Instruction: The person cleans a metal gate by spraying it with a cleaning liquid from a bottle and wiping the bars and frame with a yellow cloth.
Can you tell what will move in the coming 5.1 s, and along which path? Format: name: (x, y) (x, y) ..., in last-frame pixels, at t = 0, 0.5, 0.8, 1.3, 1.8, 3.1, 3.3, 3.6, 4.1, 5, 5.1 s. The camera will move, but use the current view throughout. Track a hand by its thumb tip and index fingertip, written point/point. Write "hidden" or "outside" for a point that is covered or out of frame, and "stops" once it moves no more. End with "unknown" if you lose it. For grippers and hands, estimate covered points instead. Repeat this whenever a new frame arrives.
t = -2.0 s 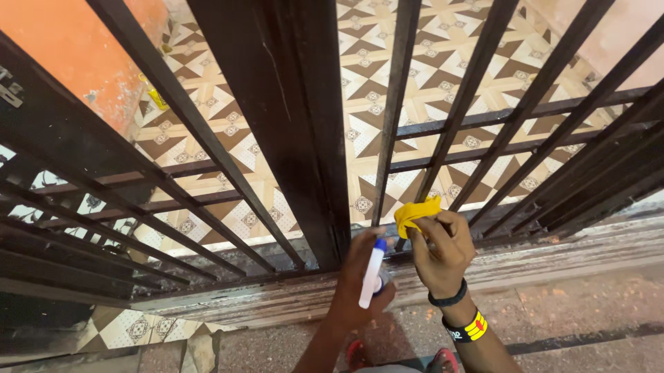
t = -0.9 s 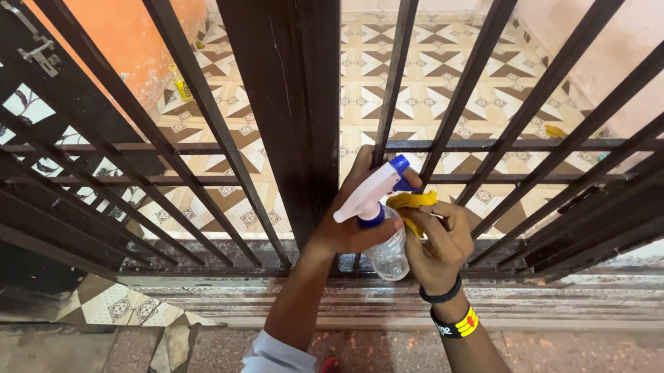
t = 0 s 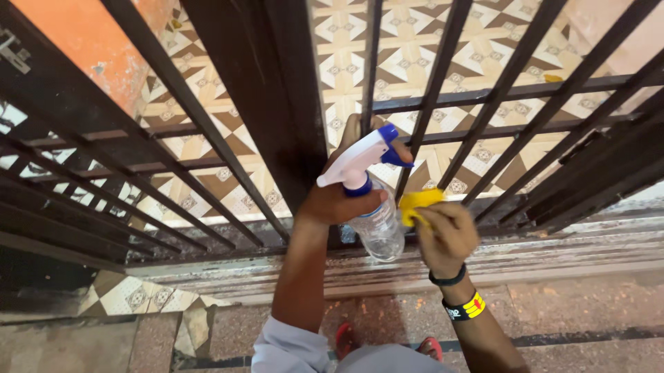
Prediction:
clear spray bottle with white and blue trigger head: (365, 197) (359, 195) (359, 193) (358, 197) (367, 195) (349, 195) (359, 193) (365, 194) (383, 202) (375, 207) (377, 203)
yellow cloth: (420, 203) (448, 171) (429, 199) (440, 183) (470, 151) (422, 218) (444, 167) (465, 157) (509, 173) (493, 188) (549, 137)
left hand: (386, 197)/(397, 148) (376, 198)/(376, 126) (374, 194)/(389, 147) (368, 196)/(379, 147) (383, 197)/(389, 146) (360, 195)/(369, 145) (370, 190)/(367, 133) (381, 196)/(374, 127) (398, 206)/(394, 109) (393, 207)/(388, 137) (390, 203)/(388, 135)
right hand: (419, 215)/(422, 207) (440, 181)/(451, 175) (425, 205)/(434, 199) (431, 190)/(444, 185) (454, 164)/(466, 159) (420, 223)/(429, 219) (438, 181)/(452, 174) (449, 171)/(468, 169) (490, 182)/(507, 181) (489, 197)/(501, 195) (535, 154)/(551, 148)

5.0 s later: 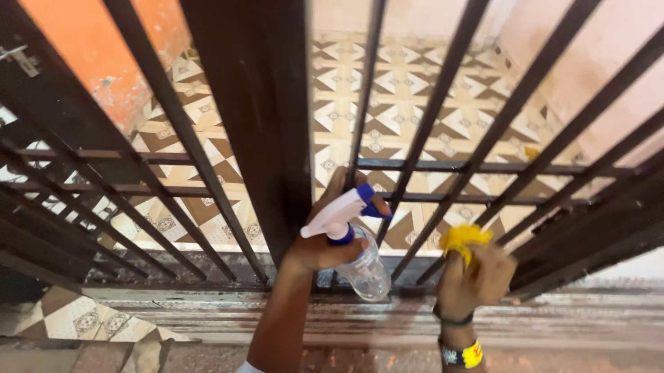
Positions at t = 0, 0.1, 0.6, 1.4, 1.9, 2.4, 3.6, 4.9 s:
clear spray bottle with white and blue trigger head: (349, 245) (351, 241) (350, 239) (346, 236) (342, 237) (338, 236) (335, 237) (349, 231)
yellow cloth: (464, 240) (509, 199) (451, 263) (443, 264) (557, 189) (534, 224) (510, 236) (629, 191)
left hand: (365, 246)/(367, 182) (363, 242)/(367, 180) (357, 241)/(366, 181) (348, 239)/(356, 173) (343, 240)/(351, 175) (343, 237)/(351, 175) (338, 240)/(344, 180) (348, 237)/(357, 207)
right hand: (460, 248)/(470, 248) (498, 213)/(510, 209) (450, 266)/(465, 261) (445, 269)/(456, 261) (549, 200)/(568, 187) (544, 238)/(561, 220) (516, 242)/(532, 235) (632, 191)/(653, 194)

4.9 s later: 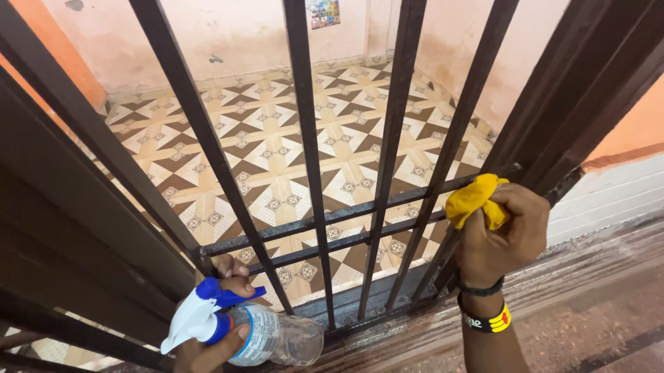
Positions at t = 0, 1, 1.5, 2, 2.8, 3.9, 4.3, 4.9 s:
clear spray bottle with white and blue trigger head: (243, 329) (235, 332) (245, 336) (245, 338) (250, 340) (271, 334) (256, 358) outside
yellow cloth: (475, 201) (430, 260) (412, 242) (404, 272) (372, 285) (339, 249) (328, 293) (262, 269)
left hand: (242, 337)/(247, 296) (234, 334)/(229, 286) (246, 335)/(228, 275) (247, 338)/(231, 277) (259, 336)/(241, 273) (294, 319)/(295, 268) (282, 345)/(287, 282) (226, 366)/(223, 321)
right hand: (478, 200)/(491, 201) (434, 258)/(442, 257) (412, 248)/(425, 245) (404, 274)/(413, 269) (368, 288)/(378, 282) (336, 256)/(342, 248) (320, 303)/(323, 289) (256, 285)/(259, 278)

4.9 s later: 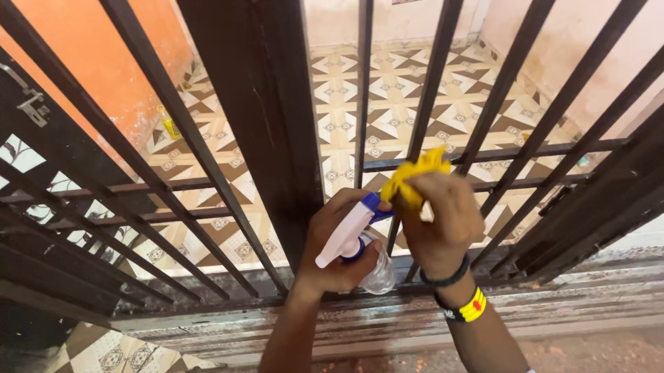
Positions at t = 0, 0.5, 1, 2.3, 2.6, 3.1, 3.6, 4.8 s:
clear spray bottle with white and blue trigger head: (357, 249) (342, 264) (353, 260) (355, 258) stops
yellow cloth: (414, 176) (420, 174) (415, 208) (467, 207) (469, 186) (486, 154) (476, 205) (487, 220)
left hand: (377, 246)/(384, 206) (363, 267)/(382, 237) (372, 264)/(392, 231) (376, 257)/(395, 226) (380, 256)/(395, 224) (377, 259)/(392, 226) (377, 259)/(387, 227) (373, 256)/(386, 228)
right hand: (401, 193)/(415, 181) (415, 185)/(428, 173) (413, 215)/(423, 205) (457, 218)/(472, 206) (464, 191)/(478, 185) (480, 162)/(498, 155) (477, 211)/(490, 206) (495, 216)/(509, 211)

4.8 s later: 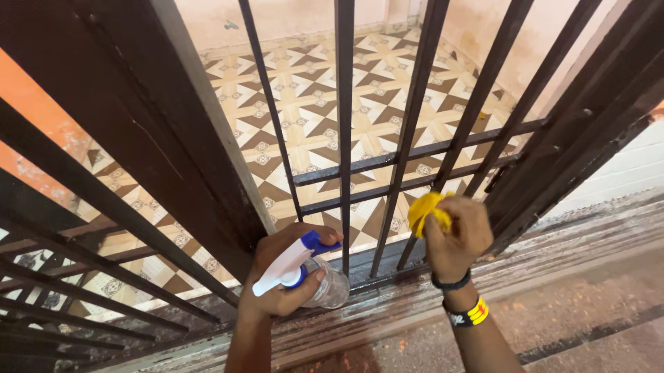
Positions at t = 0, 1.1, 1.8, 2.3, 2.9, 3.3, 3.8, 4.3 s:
clear spray bottle with white and blue trigger head: (303, 277) (284, 265) (287, 264) (300, 274) stops
yellow cloth: (427, 212) (479, 157) (479, 136) (543, 126) (525, 145) (497, 193) (515, 157) (481, 175)
left hand: (319, 271)/(327, 240) (304, 264)/(312, 233) (306, 259)/(305, 230) (317, 262)/(313, 231) stops
right hand: (435, 207)/(446, 201) (489, 157)/(497, 154) (486, 141)/(498, 134) (547, 132)/(564, 123) (529, 146)/(546, 138) (506, 188)/(518, 186) (521, 162)/(534, 153) (476, 183)/(486, 160)

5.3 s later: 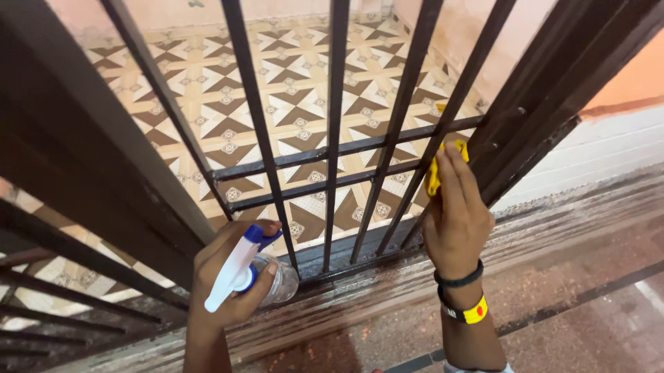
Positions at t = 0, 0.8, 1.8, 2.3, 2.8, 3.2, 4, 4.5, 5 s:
clear spray bottle with white and blue trigger head: (251, 274) (324, 275) (361, 232) (364, 226) (368, 222) stops
yellow cloth: (444, 166) (442, 145) (444, 157) (446, 165) (481, 147) (478, 143) (495, 144) (494, 141) (496, 148)
left hand: (273, 262)/(267, 229) (344, 262)/(354, 233) (366, 232)/(377, 212) (367, 227)/(366, 218) (370, 231)/(362, 217) stops
right hand: (438, 182)/(443, 147) (445, 162)/(446, 136) (448, 177)/(443, 141) (450, 187)/(447, 156) (489, 178)/(483, 134) (487, 169)/(485, 131) (495, 169)/(498, 129) stops

